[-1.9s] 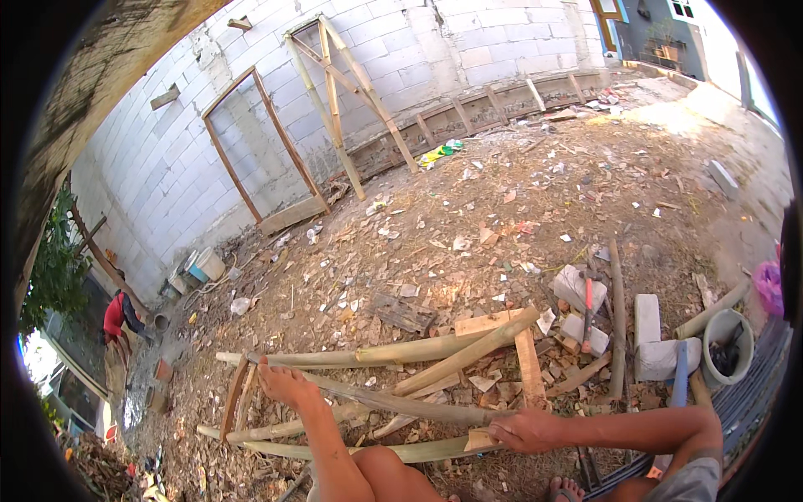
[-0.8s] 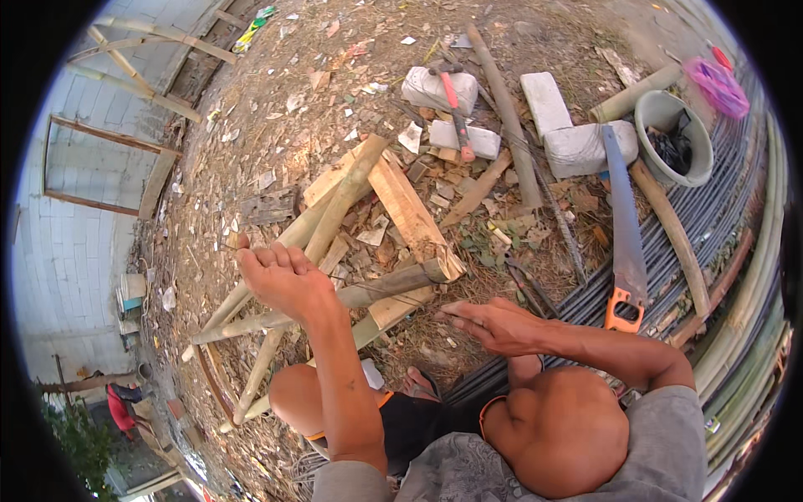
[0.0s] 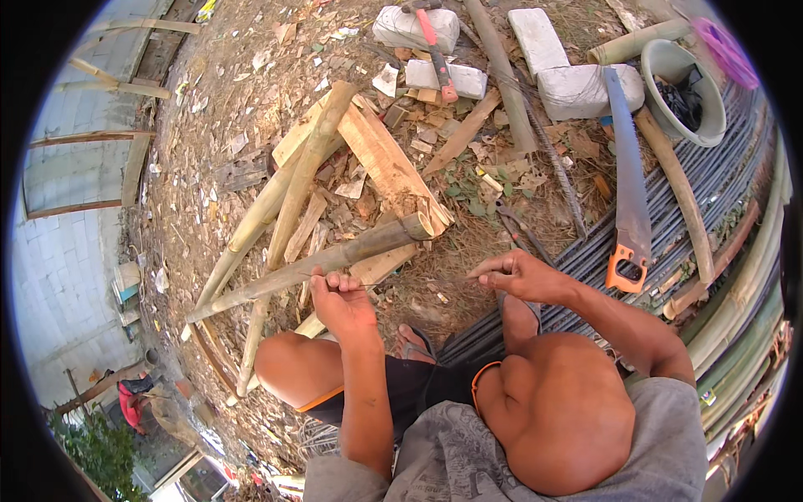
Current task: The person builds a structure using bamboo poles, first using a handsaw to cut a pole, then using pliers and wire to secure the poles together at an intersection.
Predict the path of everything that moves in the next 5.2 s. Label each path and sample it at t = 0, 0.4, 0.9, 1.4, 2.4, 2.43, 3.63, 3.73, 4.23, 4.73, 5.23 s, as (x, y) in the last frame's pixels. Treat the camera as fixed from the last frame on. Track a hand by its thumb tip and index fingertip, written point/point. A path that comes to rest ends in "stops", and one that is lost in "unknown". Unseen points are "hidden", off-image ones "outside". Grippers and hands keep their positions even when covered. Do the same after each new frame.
thin dark tie wire: (414, 281) (467, 266) (543, 194) (521, 132) (424, 194) (425, 207) (443, 207) (442, 211) (424, 212) (412, 221) (411, 224)
left hand: (312, 275)/(319, 263) (378, 295)/(386, 288) (399, 280)/(417, 281) (361, 266)/(399, 268) (360, 267)/(394, 269) (360, 267)/(393, 269) (438, 256)/(446, 245) (439, 257)/(446, 248) (413, 248)/(428, 249) (371, 234)/(418, 258) (373, 240)/(413, 261)
right hand: (481, 277)/(467, 276) (520, 262)/(506, 255) (600, 182)/(588, 177) (584, 113)/(574, 109) (436, 142)/(430, 148) (435, 152)/(430, 158) (440, 156)/(441, 147) (436, 158)/(439, 148) (431, 175)/(449, 171) (436, 190)/(439, 189) (431, 198)/(434, 199)

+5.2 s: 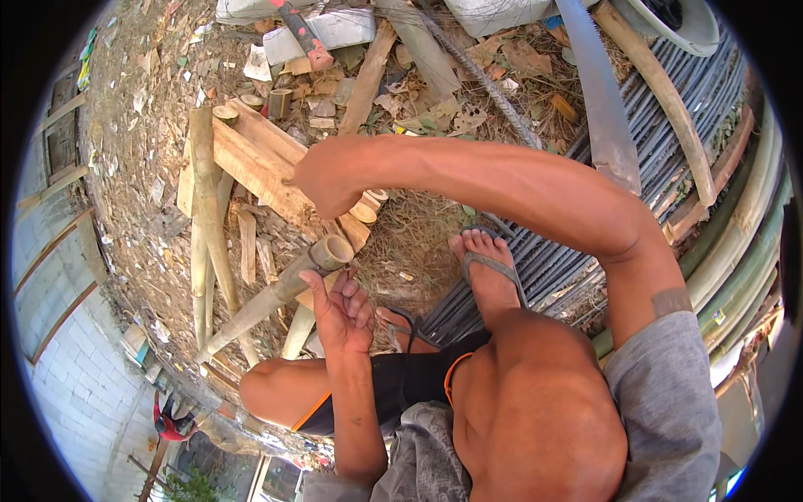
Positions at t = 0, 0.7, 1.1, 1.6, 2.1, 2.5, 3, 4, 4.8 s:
thin dark tie wire: (331, 236) (350, 232) (354, 226) (367, 188) (369, 176) (370, 194) (374, 204) (329, 246) (327, 244)
left hand: (298, 270)/(353, 265) (338, 272)/(372, 262) (323, 302)/(326, 297) (293, 271)/(299, 266) (302, 261)/(305, 253) (307, 259)/(303, 249) (315, 264)/(315, 249) (337, 311)/(330, 303) (366, 316)/(363, 307)
right hand: (339, 203)/(345, 196) (354, 172)/(359, 170) (392, 131)/(393, 122) (456, 75)/(457, 59) (420, 119)/(420, 113) (427, 147)/(425, 140) (407, 159)/(409, 149) (375, 202)/(364, 196) (377, 195)/(377, 187)

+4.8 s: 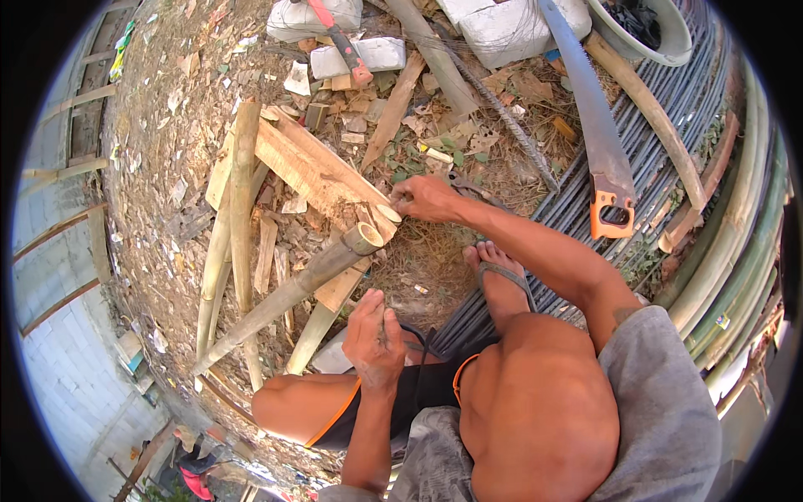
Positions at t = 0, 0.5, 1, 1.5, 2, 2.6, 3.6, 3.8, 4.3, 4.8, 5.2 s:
thin dark tie wire: (350, 245) (353, 242) (356, 243) (370, 228) (376, 212) (383, 211) (344, 244) (355, 222) (354, 249) (349, 243) (363, 235)
left hand: (385, 310)/(383, 301) (377, 314)/(372, 307) (351, 302)/(355, 300) (312, 297)/(307, 300) (362, 294)/(364, 294) (325, 293)/(350, 281) (312, 305)/(337, 292) (309, 307)/(334, 295) (307, 310)/(332, 299) (307, 306)/(331, 294) (319, 300)/(342, 287)
right hand: (397, 207)/(396, 201) (407, 199)/(403, 195) (412, 169)/(403, 164) (381, 186)/(374, 179) (390, 155)/(384, 152) (408, 147)/(403, 139) (438, 153)/(425, 145) (458, 122)/(446, 114) (396, 204)/(390, 201) (406, 234)/(401, 226) (395, 200)/(388, 196)

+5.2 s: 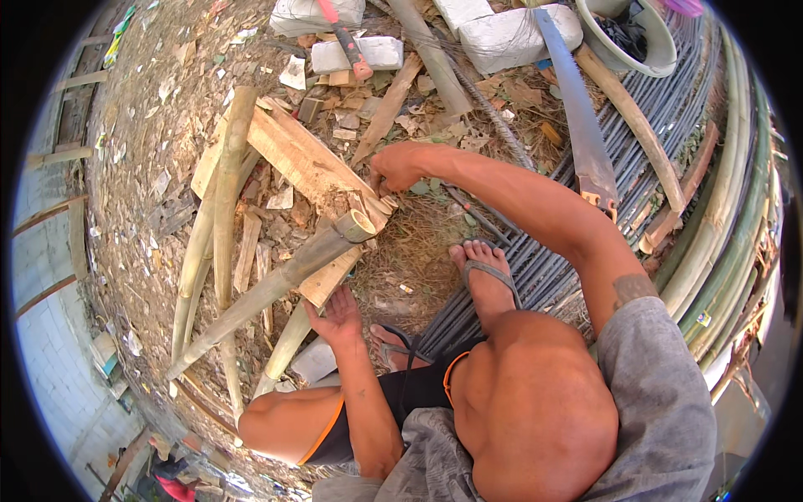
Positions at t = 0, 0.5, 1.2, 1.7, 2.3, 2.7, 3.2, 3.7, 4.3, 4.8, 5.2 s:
thin dark tie wire: (351, 232) (347, 233) (350, 231) (348, 224) (341, 224) (327, 222) (347, 244) (348, 240) (348, 236) stops
left hand: (303, 299)/(325, 288) (354, 273)/(368, 260) (352, 261)/(370, 256) (352, 250)/(369, 249) (344, 253)/(359, 252) (325, 242)/(338, 243) (343, 263)/(358, 260) (338, 257)/(356, 264) (348, 251)/(342, 249) (339, 232)/(331, 228) (346, 230)/(339, 228)
right hand: (385, 198)/(377, 194) (372, 192)/(365, 191) (354, 168)/(352, 165) (342, 187)/(344, 179) (328, 170)/(328, 163) (324, 201)/(316, 195) (347, 217)/(348, 209) (354, 218)/(363, 209) (359, 234)/(363, 233) stops

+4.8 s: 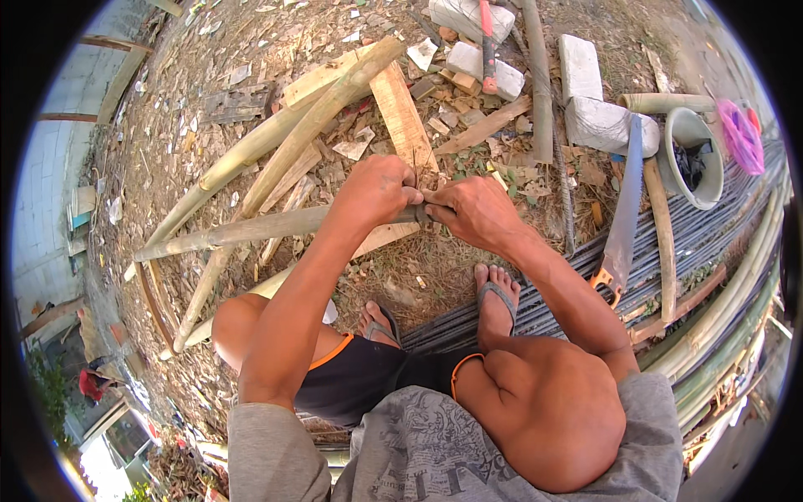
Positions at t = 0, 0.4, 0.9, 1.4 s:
thin dark tie wire: (418, 201) (421, 202) (431, 187) (435, 200)
left hand: (415, 197)/(407, 191) (422, 198)/(414, 195) (419, 201)/(428, 178) (421, 218)/(421, 166)
right hand: (434, 212)/(434, 206) (432, 211)/(435, 207) (438, 203)/(433, 179) (451, 199)/(456, 191)

